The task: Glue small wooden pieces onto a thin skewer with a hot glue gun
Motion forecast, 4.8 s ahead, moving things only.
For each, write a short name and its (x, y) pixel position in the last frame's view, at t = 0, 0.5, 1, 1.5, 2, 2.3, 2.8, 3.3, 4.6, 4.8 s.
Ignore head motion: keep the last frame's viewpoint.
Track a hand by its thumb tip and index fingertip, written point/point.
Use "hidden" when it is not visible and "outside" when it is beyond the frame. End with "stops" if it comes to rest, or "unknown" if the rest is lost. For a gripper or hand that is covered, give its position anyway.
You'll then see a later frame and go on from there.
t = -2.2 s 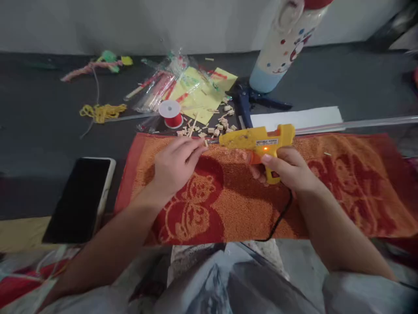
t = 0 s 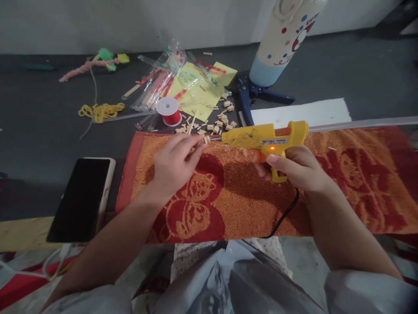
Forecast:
yellow hot glue gun: (270, 140) (267, 142) (304, 130) (288, 141) (285, 146) stops
small cluster of wooden pieces: (206, 140) (206, 140) (203, 135) (215, 146) (215, 149) (217, 151) (216, 152) (215, 149) (217, 153) (216, 153)
left hand: (203, 146)/(204, 138) (203, 146)/(204, 139) (201, 139)/(200, 135) (213, 149)/(213, 145) (214, 152)/(214, 149) (217, 156)/(216, 152) (217, 156)/(217, 154) (217, 150)/(214, 150) (223, 153)/(213, 156) (223, 153)/(211, 157)
right hand: (264, 158)/(263, 175) (262, 161)/(263, 179) (289, 156)/(286, 157) (282, 154)/(287, 127) (222, 153)/(220, 150) (222, 153)/(221, 153) (222, 154)/(219, 155) (221, 151)/(219, 152) (224, 152)/(219, 156) (224, 151)/(218, 155)

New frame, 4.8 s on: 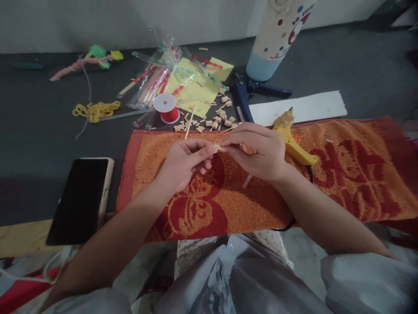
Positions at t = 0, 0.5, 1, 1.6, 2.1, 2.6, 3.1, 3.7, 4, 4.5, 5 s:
left hand: (224, 147)/(211, 153) (222, 146)/(210, 154) (226, 149)/(214, 157) (226, 152)/(217, 155) (225, 153)/(216, 158) (223, 150)/(215, 150) (222, 153)/(215, 148) (221, 153)/(215, 149) (220, 151)/(214, 146) (220, 157)/(222, 151) (213, 156)/(222, 146)
right hand: (225, 145)/(219, 149) (220, 150)/(220, 145) (220, 154)/(217, 150) (222, 154)/(220, 149) (219, 162)/(220, 150) (219, 160)/(218, 143) (227, 150)/(224, 131) (223, 154)/(221, 129) (222, 154)/(223, 124) stops

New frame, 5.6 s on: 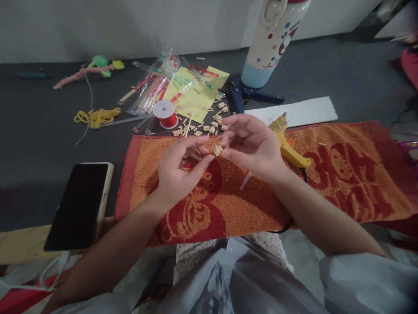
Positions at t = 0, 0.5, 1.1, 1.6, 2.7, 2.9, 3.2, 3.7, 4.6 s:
left hand: (211, 157)/(209, 140) (210, 162)/(208, 142) (211, 159)/(206, 138) (215, 155)/(203, 140) (215, 155)/(200, 138) (216, 155)/(200, 137) (214, 159)/(204, 144) stops
right hand: (219, 154)/(223, 125) (217, 156)/(219, 127) (217, 156)/(222, 126) (216, 157)/(220, 129) (215, 154)/(223, 128) (216, 151)/(224, 126) (215, 153)/(224, 126) (215, 156)/(226, 128) (217, 155)/(229, 132)

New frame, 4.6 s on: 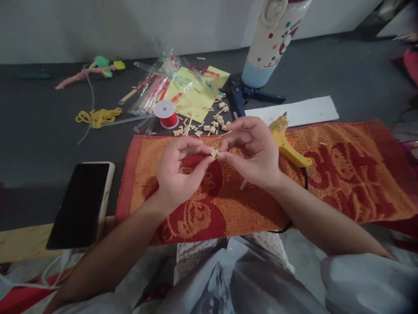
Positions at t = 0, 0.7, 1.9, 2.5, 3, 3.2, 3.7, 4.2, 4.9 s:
small cluster of wooden pieces: (215, 154) (210, 154) (219, 160) (218, 160) (219, 162) (222, 167) (224, 170) (221, 165) (215, 160)
left hand: (215, 160)/(204, 146) (213, 157)/(194, 133) (217, 165)/(205, 141) (217, 165)/(205, 140) (217, 165)/(209, 135) (219, 169)/(218, 139) (221, 171)/(225, 142) (220, 168)/(216, 139) (212, 164)/(212, 138)
right hand: (217, 155)/(229, 131) (226, 141)/(223, 127) (230, 130)/(230, 135) (234, 127)/(226, 131) (232, 127)/(225, 129) (226, 135)/(223, 128) (218, 142)/(215, 145) (221, 145)/(218, 145) (219, 155)/(218, 158)

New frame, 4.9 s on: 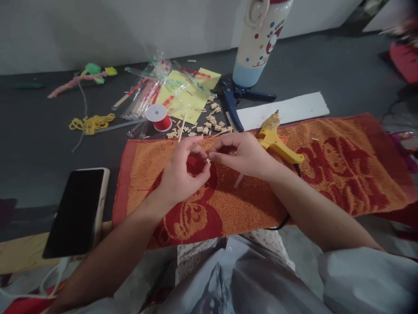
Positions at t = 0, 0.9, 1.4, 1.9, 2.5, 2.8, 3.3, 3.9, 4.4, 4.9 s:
left hand: (206, 165)/(203, 139) (205, 164)/(203, 140) (204, 162)/(203, 140) (204, 161)/(196, 143) (206, 161)/(210, 154) (206, 160)/(211, 157) (206, 163)/(211, 160) (204, 160)/(210, 159) stops
right hand: (211, 155)/(211, 159) (234, 123)/(236, 128) (227, 133)/(229, 138) (209, 156)/(210, 151) (212, 159)/(210, 157) (213, 158)/(210, 158) (213, 160)/(211, 162) (209, 163)/(209, 156) (209, 162)/(212, 156) (210, 167)/(208, 157)

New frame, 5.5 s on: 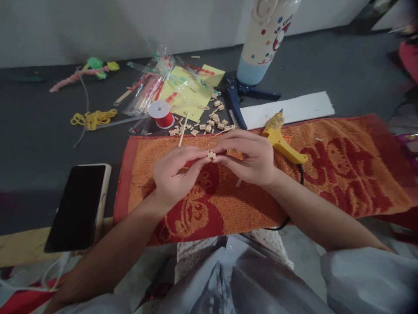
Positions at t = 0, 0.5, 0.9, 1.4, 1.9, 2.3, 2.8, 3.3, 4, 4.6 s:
small cluster of wooden pieces: (212, 155) (210, 151) (206, 146) (207, 148) (209, 148) (210, 150) (200, 142) (200, 141) (198, 138) (203, 143)
left hand: (208, 158)/(213, 157) (209, 154)/(205, 152) (207, 150)/(201, 146) (209, 153)/(202, 146) (213, 154)/(204, 148) (212, 157)/(205, 149) (203, 147)/(197, 140) (202, 145)/(196, 139) (197, 139)/(197, 134) (202, 141)/(201, 138)
right hand: (211, 162)/(211, 158) (215, 151)/(208, 150) (207, 159)/(207, 147) (215, 147)/(215, 151) (212, 151)/(211, 153) (218, 153)/(217, 157) (240, 133)/(237, 138) (214, 147)/(212, 143) (233, 131)/(232, 135) (223, 130)/(226, 136)

